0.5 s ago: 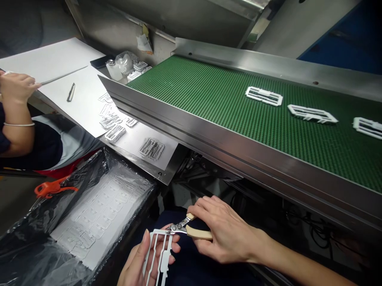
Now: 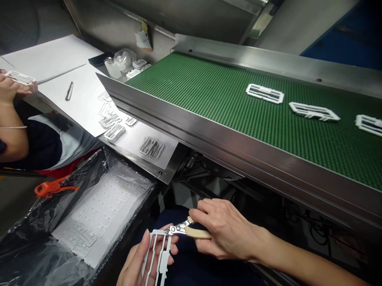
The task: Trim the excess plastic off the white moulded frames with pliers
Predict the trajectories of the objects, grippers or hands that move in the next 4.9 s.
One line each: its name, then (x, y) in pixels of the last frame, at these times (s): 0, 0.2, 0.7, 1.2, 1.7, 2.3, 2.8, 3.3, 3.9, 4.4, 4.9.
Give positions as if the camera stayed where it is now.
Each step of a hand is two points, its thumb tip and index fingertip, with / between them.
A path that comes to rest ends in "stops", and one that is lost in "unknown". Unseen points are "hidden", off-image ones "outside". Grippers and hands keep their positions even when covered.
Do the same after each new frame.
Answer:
cream-handled cutting pliers: (188, 228) (187, 223) (184, 227) (185, 226) (188, 218) (186, 226) (193, 211) (190, 219) (180, 226) (182, 218) (176, 219)
white moulded plastic frame: (156, 259) (155, 258) (156, 258) (157, 262) (157, 261) (158, 263) (161, 257) (159, 251) (158, 241) stops
left hand: (150, 227)/(168, 228) (148, 227)/(165, 223) (151, 229)/(166, 220) (150, 230)/(167, 224) (156, 231)/(168, 222) (155, 230)/(172, 222) (155, 230)/(164, 216) (150, 228)/(158, 214) (144, 218)/(149, 212) (145, 226)/(146, 227) (146, 229)/(146, 230)
right hand: (200, 235)/(202, 229) (198, 232)/(199, 228) (198, 238)/(188, 222) (195, 233)/(194, 229) (196, 228)/(193, 220) (197, 232)/(197, 225) (197, 218)/(199, 221) (192, 230)/(193, 228) (172, 259)/(177, 243) (171, 245)/(177, 237) (168, 244)/(172, 241)

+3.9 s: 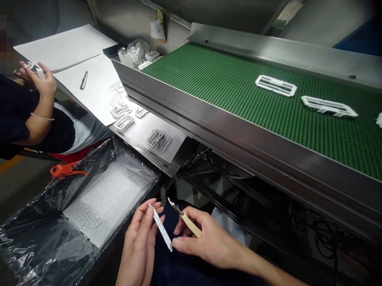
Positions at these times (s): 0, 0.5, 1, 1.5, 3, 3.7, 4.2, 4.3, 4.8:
cream-handled cutting pliers: (184, 217) (188, 209) (182, 209) (180, 208) (171, 248) (161, 256) (175, 232) (181, 214) (180, 209)
white moulded plastic frame: (162, 228) (162, 228) (163, 229) (165, 230) (155, 238) (155, 232) (156, 227) (157, 221) (158, 218)
left hand: (150, 205)/(154, 200) (151, 212)/(151, 214) (151, 214)/(151, 216) (156, 213)/(153, 214) (134, 229)/(145, 229) (135, 224)/(143, 227) (139, 212)/(150, 208) (150, 212)/(150, 200) (162, 217)/(151, 197)
right hand: (175, 246)/(180, 232) (176, 232)/(182, 226) (173, 231)/(176, 229) (178, 235)/(175, 230) (168, 272)/(171, 251) (162, 271)/(167, 252) (165, 256)/(169, 239) (167, 247)/(172, 231) (167, 238)/(173, 227)

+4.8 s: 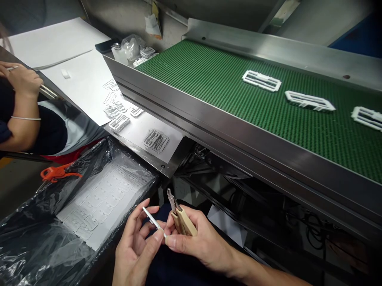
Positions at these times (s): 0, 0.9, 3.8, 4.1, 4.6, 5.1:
cream-handled cutting pliers: (178, 214) (178, 210) (213, 199) (207, 200) (205, 198) (193, 215)
white moulded plastic frame: (155, 223) (157, 234) hidden (149, 240) (160, 236) (165, 238)
white moulded plastic frame: (261, 80) (261, 80) (174, 204) (176, 213) (175, 217) (181, 229)
right hand: (165, 246)/(171, 232) (168, 235)/(169, 229) (199, 212)/(198, 210) (190, 210)/(197, 213) (190, 213)/(194, 211) (186, 233)/(186, 230)

